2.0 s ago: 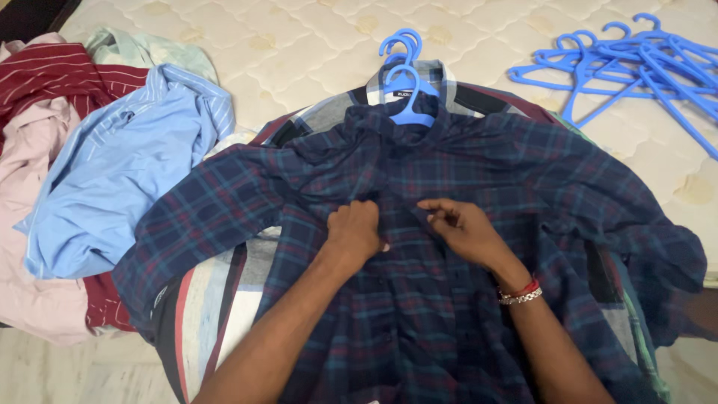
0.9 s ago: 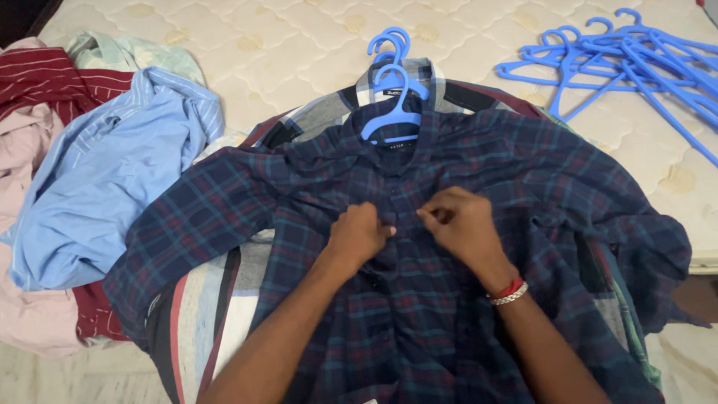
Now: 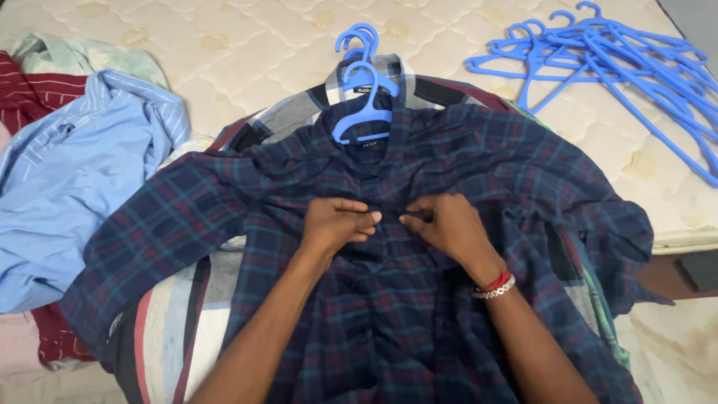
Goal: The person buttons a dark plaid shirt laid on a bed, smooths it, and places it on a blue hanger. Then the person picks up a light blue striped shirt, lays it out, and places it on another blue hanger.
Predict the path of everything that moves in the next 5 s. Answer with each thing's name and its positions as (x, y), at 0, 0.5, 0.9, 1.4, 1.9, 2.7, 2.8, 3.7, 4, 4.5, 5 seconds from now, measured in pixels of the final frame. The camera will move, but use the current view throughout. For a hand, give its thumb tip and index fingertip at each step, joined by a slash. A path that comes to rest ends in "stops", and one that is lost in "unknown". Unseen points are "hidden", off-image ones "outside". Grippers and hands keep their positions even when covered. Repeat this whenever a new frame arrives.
left hand: (376, 216)/(366, 212) (376, 226)/(373, 213) (377, 220)/(374, 211) (380, 222)/(377, 214) (379, 220)/(374, 212) (381, 220)/(375, 211) (377, 218)/(374, 209) (382, 213)/(372, 202) (384, 218)/(379, 197) (380, 205)/(371, 192) (382, 220)/(371, 192)
right hand: (405, 222)/(412, 212) (392, 221)/(391, 225) (392, 223)/(393, 223) (391, 224)/(393, 222) (390, 225)/(387, 221) (386, 227)/(390, 216) (384, 228)/(389, 217) (395, 210)/(391, 208) (393, 215)/(389, 207) (390, 232)/(398, 230) (409, 246)/(409, 229)

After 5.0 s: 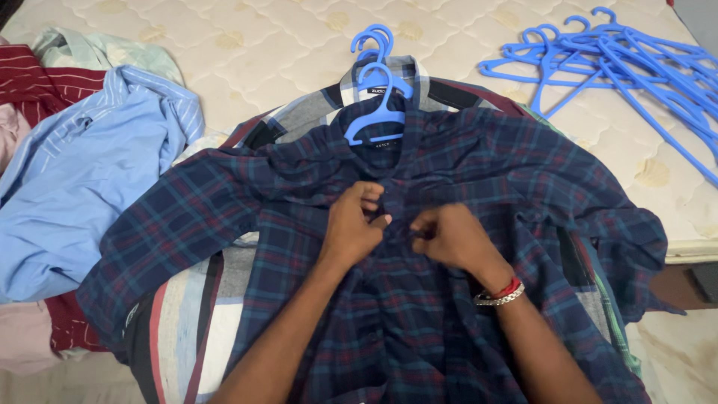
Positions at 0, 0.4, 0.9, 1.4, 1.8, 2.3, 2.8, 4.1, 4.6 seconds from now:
left hand: (390, 218)/(379, 190) (396, 262)/(376, 245) (386, 244)/(371, 237) (374, 230)/(367, 224) (374, 282)/(368, 274) (380, 280)/(388, 271) (381, 185)/(373, 191) (389, 238)/(382, 232) (382, 238)/(381, 228)
right hand: (417, 244)/(417, 228) (427, 232)/(424, 220) (437, 224)/(444, 206) (447, 208)/(441, 194) (447, 271)/(444, 261) (417, 280)/(420, 279) (419, 200)/(413, 202) (399, 244)/(405, 252) (408, 244)/(417, 241)

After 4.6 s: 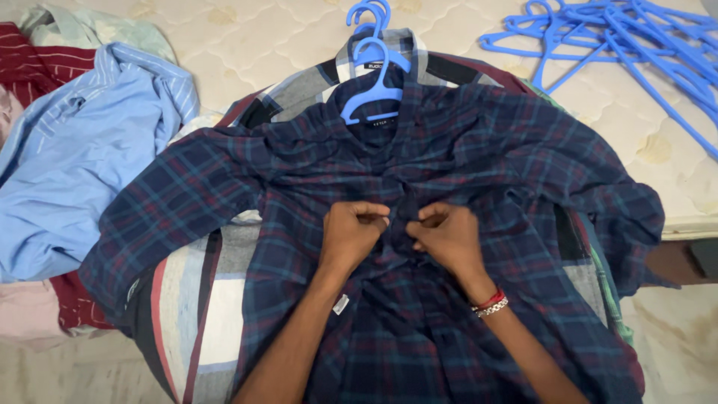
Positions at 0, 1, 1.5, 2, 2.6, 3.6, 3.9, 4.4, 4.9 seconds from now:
left hand: (385, 219)/(384, 209) (391, 215)/(384, 208) (388, 211)/(376, 196) (390, 215)/(397, 203) (392, 207)/(382, 195) (394, 208)/(390, 202) stops
right hand: (411, 226)/(420, 222) (398, 215)/(406, 222) (406, 216)/(407, 217) (403, 214)/(402, 207) (400, 219)/(399, 215) (407, 216)/(408, 208) (415, 211)/(414, 204) (409, 215)/(412, 210) (409, 214)/(410, 207)

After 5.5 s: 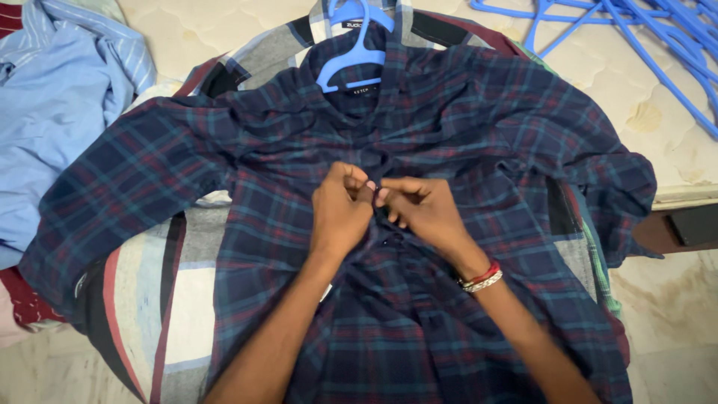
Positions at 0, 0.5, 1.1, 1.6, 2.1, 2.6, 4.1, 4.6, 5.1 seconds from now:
left hand: (370, 182)/(361, 180) (365, 182)/(362, 172) (381, 185)/(365, 175) (373, 179)/(352, 184) (375, 182)/(354, 186) (380, 178)/(377, 164) (371, 194)/(358, 184) (366, 174)/(354, 179) (368, 171)/(363, 181)
right hand: (386, 193)/(377, 188) (378, 195)/(383, 186) (383, 197)/(388, 182) (385, 194)/(385, 184) (393, 185)/(387, 182) (384, 186)/(381, 169) (382, 187)/(386, 173) (381, 192)/(391, 187) (394, 189)/(399, 188)

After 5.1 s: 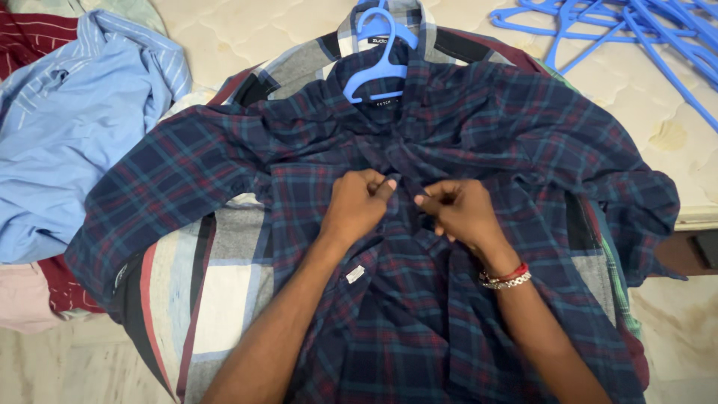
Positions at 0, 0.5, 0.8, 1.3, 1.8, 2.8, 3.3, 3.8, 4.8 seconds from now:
left hand: (393, 181)/(387, 191) (400, 191)/(400, 183) (397, 191)/(396, 180) (400, 198)/(390, 183) (401, 198)/(395, 193) (397, 195)/(399, 186) (399, 182)/(400, 189) (401, 184)/(396, 183) (371, 194)/(389, 157)
right hand: (417, 199)/(422, 199) (408, 210)/(407, 215) (418, 197)/(410, 204) (414, 202)/(411, 202) (412, 199)/(409, 203) (406, 198)/(417, 192) (401, 209)/(413, 192) (406, 206)/(416, 199) (403, 205)/(418, 198)

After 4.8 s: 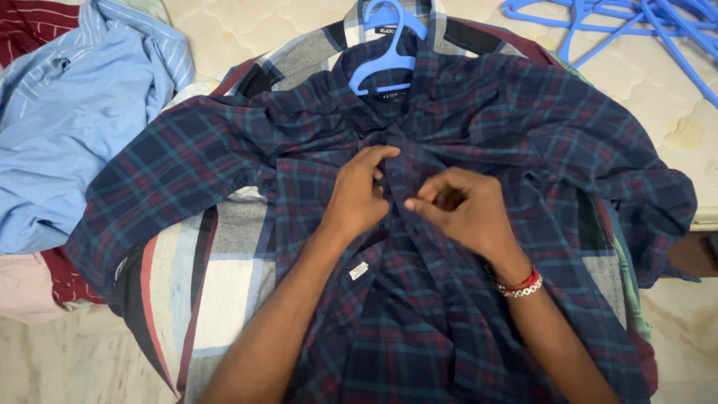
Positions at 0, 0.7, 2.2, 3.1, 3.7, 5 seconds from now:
left hand: (376, 190)/(395, 153) (384, 240)/(365, 222) (415, 228)/(414, 209) (410, 211)/(401, 186) (412, 219)/(409, 207) (406, 216)/(400, 199)
right hand: (409, 203)/(424, 196) (429, 239)/(429, 228) (445, 208)/(442, 201) (436, 215)/(437, 183) (429, 219)/(426, 208) (424, 229)/(419, 211)

